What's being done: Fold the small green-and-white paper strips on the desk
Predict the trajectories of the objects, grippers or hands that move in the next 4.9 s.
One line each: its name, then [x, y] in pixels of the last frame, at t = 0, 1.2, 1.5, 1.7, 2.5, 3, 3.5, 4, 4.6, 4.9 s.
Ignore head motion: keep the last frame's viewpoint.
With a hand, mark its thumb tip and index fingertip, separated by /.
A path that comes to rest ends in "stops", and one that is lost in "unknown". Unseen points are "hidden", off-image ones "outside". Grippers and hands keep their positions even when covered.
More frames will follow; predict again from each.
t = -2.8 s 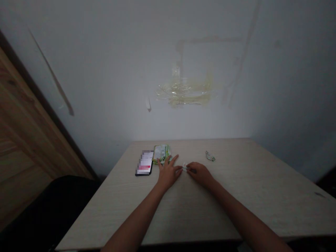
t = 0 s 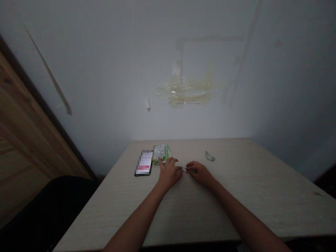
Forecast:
right hand: [189, 171]/[185, 171] [189, 167]/[188, 167] [187, 166]/[184, 163] [188, 167]/[185, 164] [192, 170]/[189, 169] [190, 171]/[186, 171] [189, 169]/[187, 171] [188, 168]/[188, 167] stops

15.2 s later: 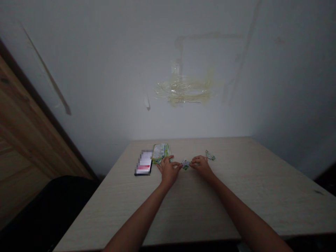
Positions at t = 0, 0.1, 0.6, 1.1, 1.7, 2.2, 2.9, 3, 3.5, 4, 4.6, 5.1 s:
right hand: [190, 164]/[190, 164] [190, 164]/[191, 164] [190, 162]/[191, 162] [191, 167]/[190, 166] [191, 167]/[188, 168] [192, 168]/[187, 168] [189, 170]/[187, 170] [189, 170]/[187, 170] [189, 169]/[188, 170] [188, 166]/[189, 167] stops

